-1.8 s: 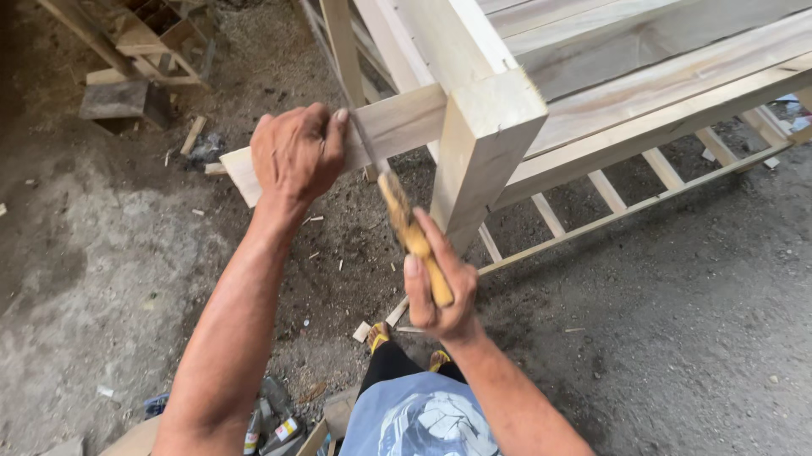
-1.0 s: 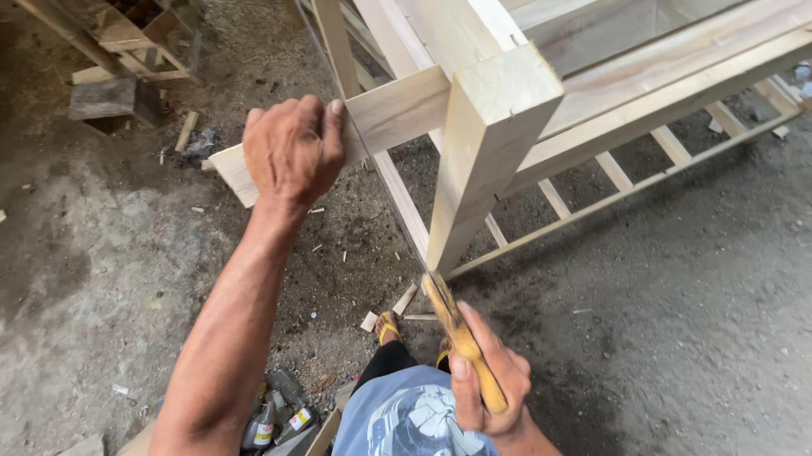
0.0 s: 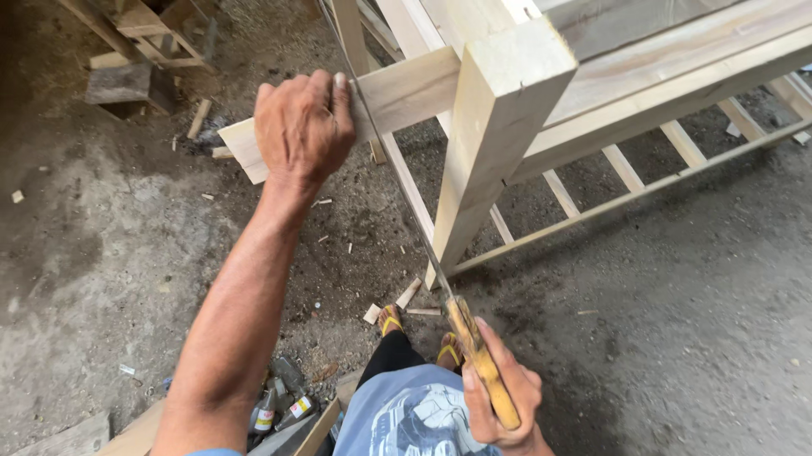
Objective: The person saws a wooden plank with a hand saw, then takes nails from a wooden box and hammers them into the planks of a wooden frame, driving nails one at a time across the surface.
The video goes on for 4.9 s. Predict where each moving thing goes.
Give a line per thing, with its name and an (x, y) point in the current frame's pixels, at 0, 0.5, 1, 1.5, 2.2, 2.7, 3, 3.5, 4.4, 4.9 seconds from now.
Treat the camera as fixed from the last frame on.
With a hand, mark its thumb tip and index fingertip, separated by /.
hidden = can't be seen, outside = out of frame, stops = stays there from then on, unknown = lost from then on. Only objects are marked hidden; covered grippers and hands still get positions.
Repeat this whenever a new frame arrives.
hand saw with yellow wooden handle: (428, 247) (425, 252) (427, 254) (436, 261) (374, 132) (367, 111) (437, 253) (404, 184) (444, 264) (445, 280)
long pale wooden plank: (634, 23) (635, 27) (639, 23) (633, 21) (642, 16) (629, 32) (629, 25) (622, 45) (641, 34) (644, 30)
short wooden plank end piece: (285, 134) (284, 133) (285, 136) (285, 139) (288, 142) (287, 145) (287, 143) (269, 147) stops
left hand: (341, 78)/(328, 110) (339, 77)/(326, 111) (337, 81)/(325, 115) (345, 84)/(331, 118) (341, 86)/(330, 120) (342, 85)/(328, 118) (344, 89)/(331, 114) (403, 90)/(389, 62) (424, 119)/(416, 96) (421, 132)/(418, 85)
right hand: (466, 348)/(479, 304) (462, 344)/(477, 302) (463, 348)/(481, 306) (475, 347)/(489, 305) (411, 228)/(422, 189) (413, 221)/(420, 183) (470, 337)/(482, 293) (429, 259)/(440, 214) (480, 355)/(496, 305) (478, 360)/(492, 320)

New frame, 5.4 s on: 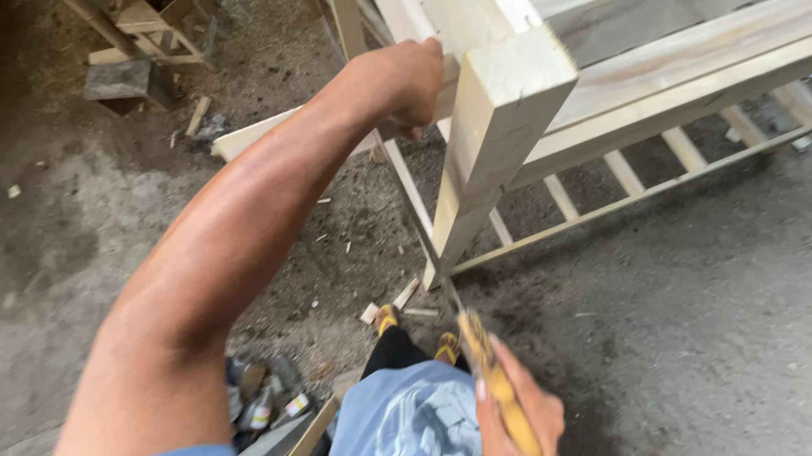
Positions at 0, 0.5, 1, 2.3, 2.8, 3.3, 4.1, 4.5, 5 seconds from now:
hand saw with yellow wooden handle: (440, 270) (409, 272) (431, 140) outside outside outside outside outside outside
long pale wooden plank: (641, 25) (616, 38) hidden outside outside (696, 4) (693, 19) (706, 16) (711, 8)
left hand: (413, 129)/(416, 66) (417, 134)/(417, 83) (252, 80)/(248, 68) (409, 131)/(403, 115) (468, 130)/(433, 97) (467, 134)/(429, 94) (462, 141)/(453, 96) (475, 128)/(483, 89) (482, 142)/(466, 86)
right hand: (473, 353)/(485, 311) (432, 322)/(436, 280) (532, 307)/(555, 258) (614, 45)/outside (594, 51)/outside (544, 61)/outside (555, 59)/(556, 5) (559, 61)/(564, 2) (541, 44)/outside

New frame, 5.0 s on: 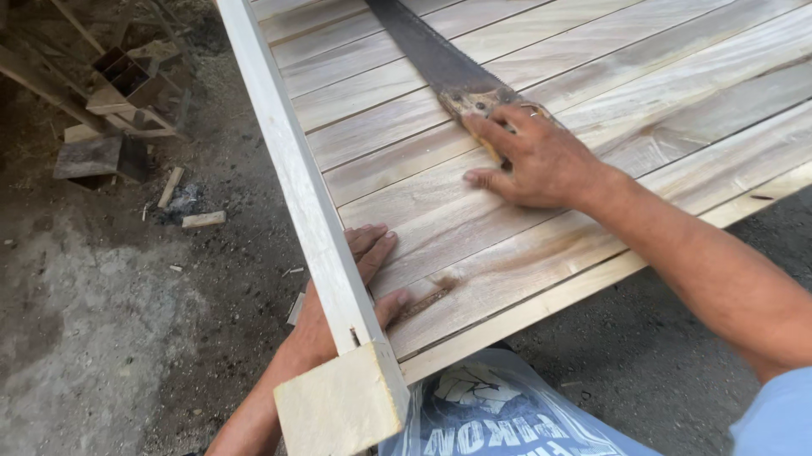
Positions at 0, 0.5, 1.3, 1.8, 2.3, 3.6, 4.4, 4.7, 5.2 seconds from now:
hand saw with yellow wooden handle: (444, 70) (435, 59) (461, 79) stops
long pale wooden plank: (647, 142) (631, 134) (654, 151) (659, 157) (660, 150) (678, 137) (647, 146) (643, 149) (636, 151)
left hand: (407, 299)/(386, 237) (397, 257)/(381, 204) (383, 273)/(360, 255) (385, 266)/(363, 250) (461, 399)/(437, 342) (533, 187)/(499, 177) (541, 209)/(491, 174) (543, 211)/(485, 174) (551, 210)/(486, 173)
right hand: (471, 178)/(469, 118) (472, 139)/(470, 118) (497, 238)/(485, 183) (478, 253)/(466, 212) (504, 237)/(492, 209) (566, 154)/(502, 98) (552, 156)/(506, 102) (556, 147)/(507, 98) (570, 145)/(509, 99)

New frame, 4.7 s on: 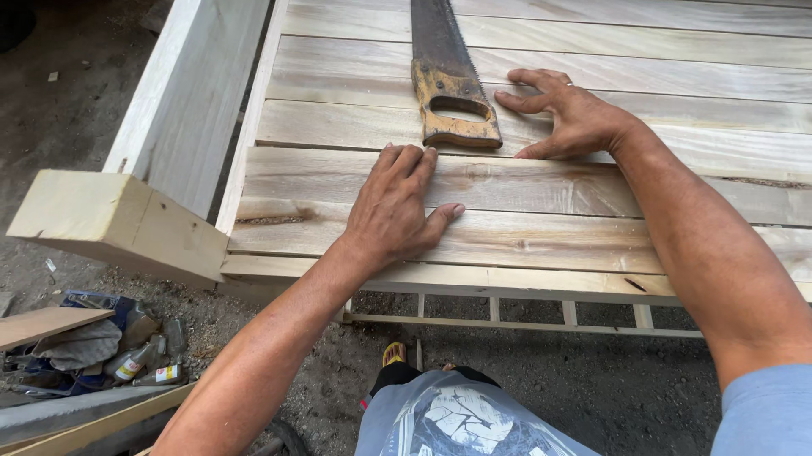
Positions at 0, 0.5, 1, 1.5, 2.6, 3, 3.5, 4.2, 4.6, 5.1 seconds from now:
long pale wooden plank: (565, 190) (556, 189) (504, 189) stops
left hand: (457, 209)/(424, 152) (463, 211)/(427, 152) (463, 215)/(432, 152) (391, 1)/outside outside outside outside outside outside (434, 83)/(425, 56)
right hand: (520, 168)/(498, 102) (527, 169)/(494, 100) (565, 61)/(538, 37) (424, 127)/(442, 69) (404, 6)/outside (403, 28)/outside (398, 36)/(405, 8) (397, 38)/(406, 13) (399, 39)/(410, 10) outside

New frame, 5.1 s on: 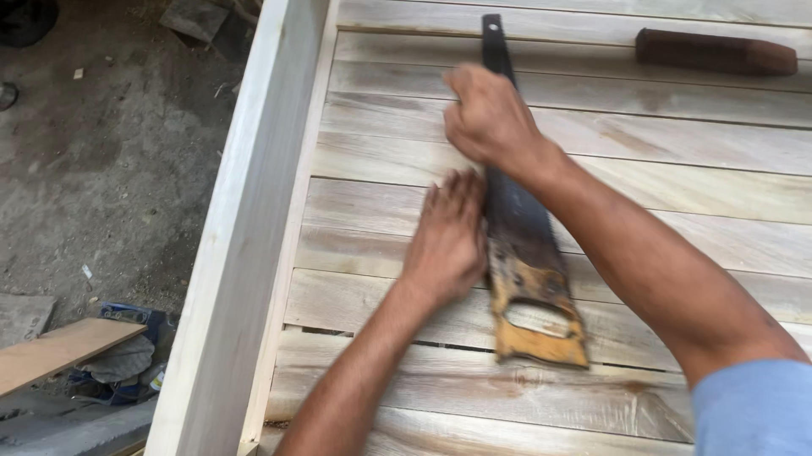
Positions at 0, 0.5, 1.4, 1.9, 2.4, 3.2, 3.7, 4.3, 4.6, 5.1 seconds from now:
left hand: (486, 219)/(477, 177) (535, 297)/(510, 231) outside/(457, 422) outside (58, 449)/(29, 416) (70, 127)/(69, 108) outside outside outside outside
right hand: (453, 104)/(451, 83) (459, 228)/(466, 190) outside/(477, 439) outside (32, 452)/(11, 419) (33, 106)/(25, 87) outside outside outside outside

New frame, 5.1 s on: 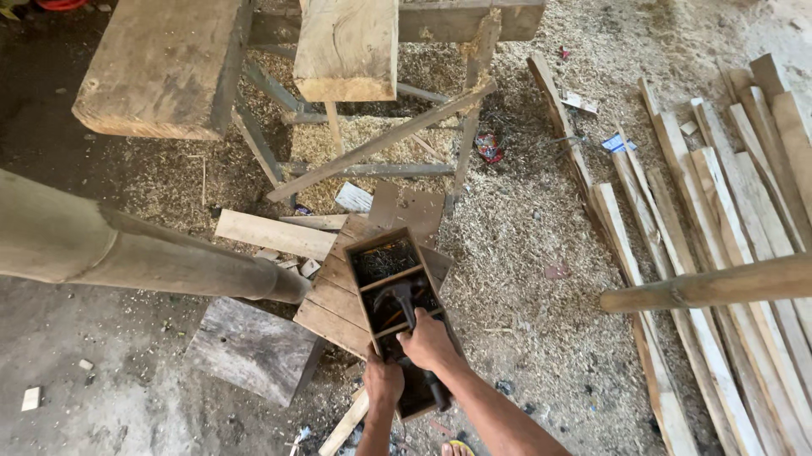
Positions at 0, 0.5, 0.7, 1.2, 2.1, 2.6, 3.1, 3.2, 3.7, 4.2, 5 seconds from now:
wooden compartment box of nails: (403, 323) outside outside hidden hidden hidden hidden hidden hidden hidden hidden
claw hammer with black handle: (414, 323) (534, 440) outside hidden hidden hidden hidden hidden hidden hidden hidden
left hand: (390, 352)/(378, 339) outside/(419, 428) outside unknown
right hand: (401, 338)/(420, 315) outside/(539, 454) outside unknown

